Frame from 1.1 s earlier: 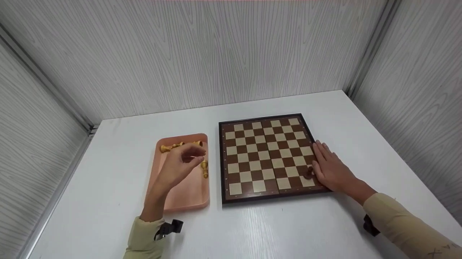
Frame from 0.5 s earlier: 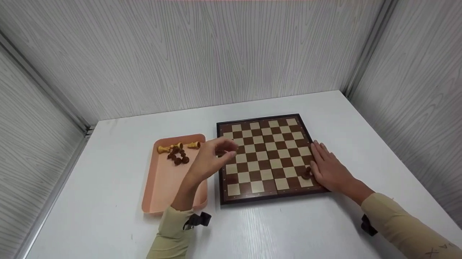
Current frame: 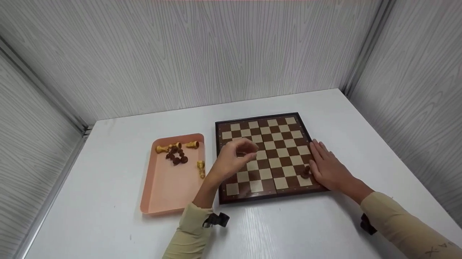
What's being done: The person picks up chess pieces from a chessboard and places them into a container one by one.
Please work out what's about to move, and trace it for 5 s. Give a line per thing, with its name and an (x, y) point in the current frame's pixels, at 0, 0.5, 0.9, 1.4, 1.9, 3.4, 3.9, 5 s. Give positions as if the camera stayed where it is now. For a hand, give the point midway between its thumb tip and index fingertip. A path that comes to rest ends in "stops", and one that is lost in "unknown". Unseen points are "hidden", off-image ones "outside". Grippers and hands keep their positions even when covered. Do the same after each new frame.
dark brown chess piece: (305, 172) (305, 172) (305, 172) (305, 172) (305, 173) (303, 169) (291, 160) (254, 159)
left hand: (254, 149) (271, 151) (284, 153) (299, 160) (306, 164) (304, 159) (296, 155) (259, 153)

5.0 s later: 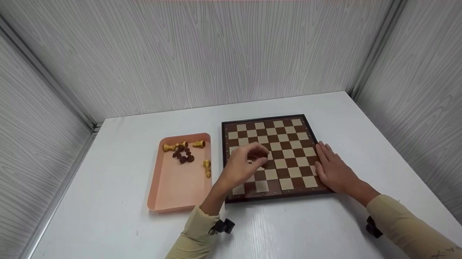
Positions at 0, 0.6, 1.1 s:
dark brown chess piece: (261, 159) (234, 164) (212, 168)
left hand: (266, 153) (235, 155) (212, 157)

